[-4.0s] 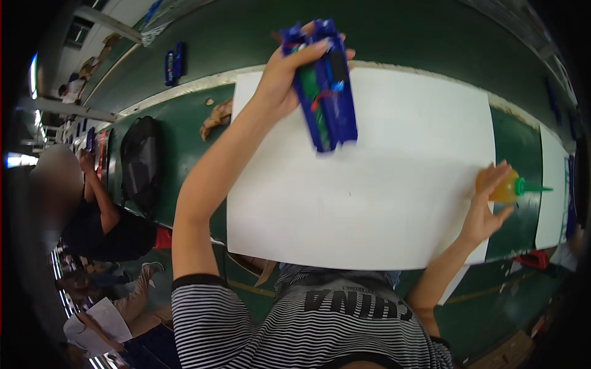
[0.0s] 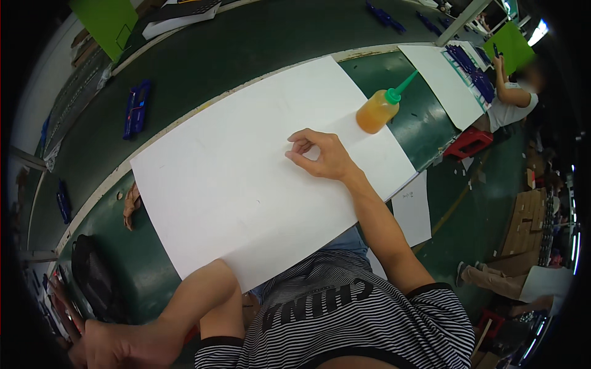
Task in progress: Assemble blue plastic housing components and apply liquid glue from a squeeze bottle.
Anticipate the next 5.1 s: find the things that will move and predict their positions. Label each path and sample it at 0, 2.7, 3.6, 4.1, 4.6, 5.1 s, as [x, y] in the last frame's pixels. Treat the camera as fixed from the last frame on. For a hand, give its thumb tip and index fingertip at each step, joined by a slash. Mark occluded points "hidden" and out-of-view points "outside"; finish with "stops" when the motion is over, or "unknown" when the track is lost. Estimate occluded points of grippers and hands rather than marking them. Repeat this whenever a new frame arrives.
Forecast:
blue plastic housing with circuit board: [383, 17] [383, 17] [353, 14] [351, 14] [318, 13] [338, 173]
right hand: [291, 155]/[295, 143] [342, 115]/[339, 107] [355, 25]/[366, 18] [358, 24]/[368, 19] [322, 23]/[331, 30] [301, 198]/[304, 185]

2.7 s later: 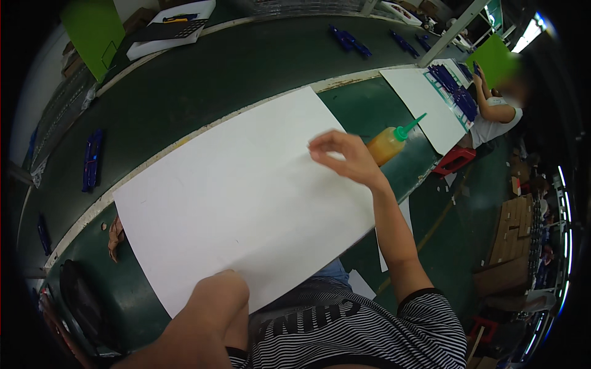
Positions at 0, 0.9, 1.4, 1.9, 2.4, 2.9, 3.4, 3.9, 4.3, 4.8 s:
blue plastic housing with circuit board: [349, 41] [333, 37] [331, 38] [296, 40] [299, 241] [244, 279] [212, 273] [194, 291] [179, 294] [177, 297]
right hand: [316, 154]/[314, 145] [335, 49]/[346, 41] [337, 48]/[348, 42] [300, 50]/[309, 57] [276, 240]/[279, 228] [251, 231]/[251, 215] [261, 224]/[256, 214] [223, 228]/[221, 221] [227, 235]/[219, 232] [225, 239]/[217, 238]

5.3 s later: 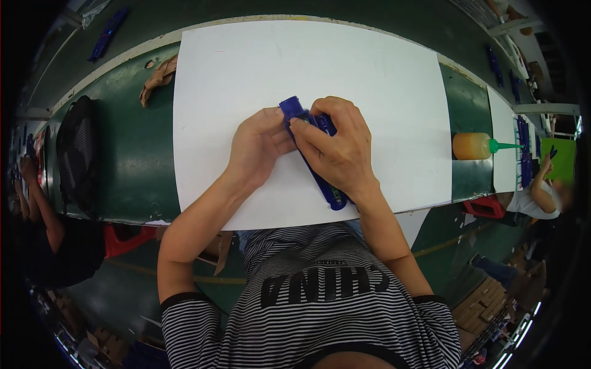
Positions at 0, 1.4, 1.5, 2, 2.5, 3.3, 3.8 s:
squeeze bottle of amber glue with green nozzle: [474, 146] [474, 146] [474, 146] [474, 146] [474, 146] [439, 151] [406, 143]
blue plastic housing with circuit board: [319, 155] [323, 153] [325, 152] [310, 148] [298, 143] [313, 129] [315, 136]
left hand: [278, 108]/[290, 114] [276, 107]/[289, 112] [275, 106]/[290, 112] [321, 127]/[324, 108] [304, 117]/[311, 109] [340, 113]/[327, 108] [348, 119]/[334, 111]
right hand: [306, 132]/[303, 128] [357, 138]/[364, 118] [356, 156]/[363, 139] [325, 159]/[331, 140] [478, 165]/[454, 135] [441, 159]/[441, 115] [375, 165]/[403, 110]

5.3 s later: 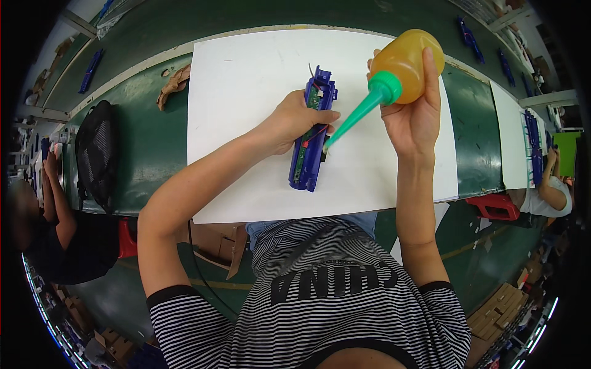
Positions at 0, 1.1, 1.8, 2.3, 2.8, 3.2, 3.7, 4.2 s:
squeeze bottle of amber glue with green nozzle: [403, 70] [377, 119] [468, 109] [476, 128] stops
blue plastic housing with circuit board: [312, 131] [296, 127] [285, 117] [281, 6] [266, 7] stops
blue plastic housing with circuit board: [470, 40] [470, 40] [470, 40] [470, 40] [470, 40] [470, 40] [442, 24] [364, 19]
left hand: [338, 116]/[328, 111] [306, 96]/[313, 89] [291, 82]/[298, 79] outside [332, 3]/outside [386, 99]/[401, 96] [379, 81]/[379, 63] [339, 38]/[332, 29]
right hand: [433, 61]/[405, 48] [381, 113]/[381, 98] [469, 109]/[461, 94] [487, 139]/[473, 107] [487, 126]/[468, 92] [429, 69]/[417, 63] [438, 25]/[453, 38] [371, 42]/[374, 28]

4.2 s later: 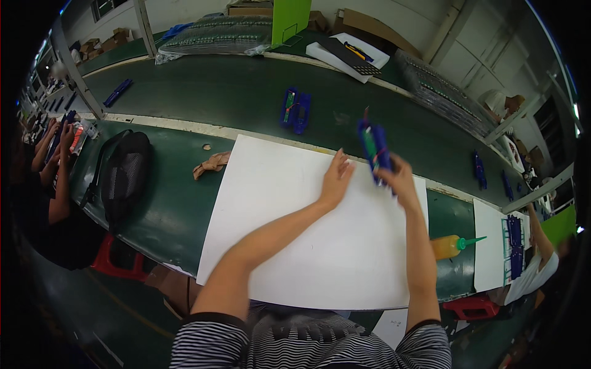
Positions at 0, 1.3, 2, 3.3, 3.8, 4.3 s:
squeeze bottle of amber glue with green nozzle: [447, 246] [447, 246] [447, 246] [447, 246] [449, 239] [383, 248]
blue plastic housing with circuit board: [378, 154] [341, 250] [329, 250] [319, 249] [319, 248] [322, 252]
left hand: [354, 169]/[351, 157] [318, 235]/[314, 221] [306, 216]/[309, 220] [325, 229]/[330, 220] [331, 227]/[328, 221] [342, 241]/[337, 239]
right hand: [378, 174]/[384, 160] [328, 238]/[330, 234] [330, 236]/[331, 230] [450, 270]/[424, 244] [460, 248]/[454, 231] [374, 254]/[379, 230]

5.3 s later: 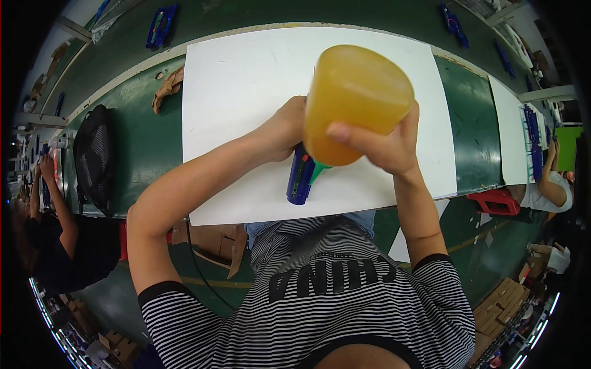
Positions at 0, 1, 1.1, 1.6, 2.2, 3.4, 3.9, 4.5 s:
squeeze bottle of amber glue with green nozzle: [356, 106] [355, 106] [354, 109] [372, 114] [480, 108] [472, 121] stops
blue plastic housing with circuit board: [305, 157] [294, 139] [295, 140] [291, 133] [293, 129] outside stops
blue plastic housing with circuit board: [454, 25] [454, 25] [454, 25] [454, 25] [454, 25] [454, 25] [410, 0] [386, 116]
left hand: [338, 114]/[336, 114] [308, 109]/[322, 103] [308, 110]/[323, 104] [306, 106]/[317, 94] [302, 104]/[316, 89] [352, 54]/[367, 38] [347, 50]/[348, 34] [311, 71]/[327, 71]
right hand: [330, 132]/[337, 81] [355, 98]/[347, 89] [353, 102]/[347, 92] [377, 107]/[372, 93] [480, 106]/[470, 90] [403, 57]/[396, 55] [399, 7]/[413, 13] [349, 151]/[359, 117]

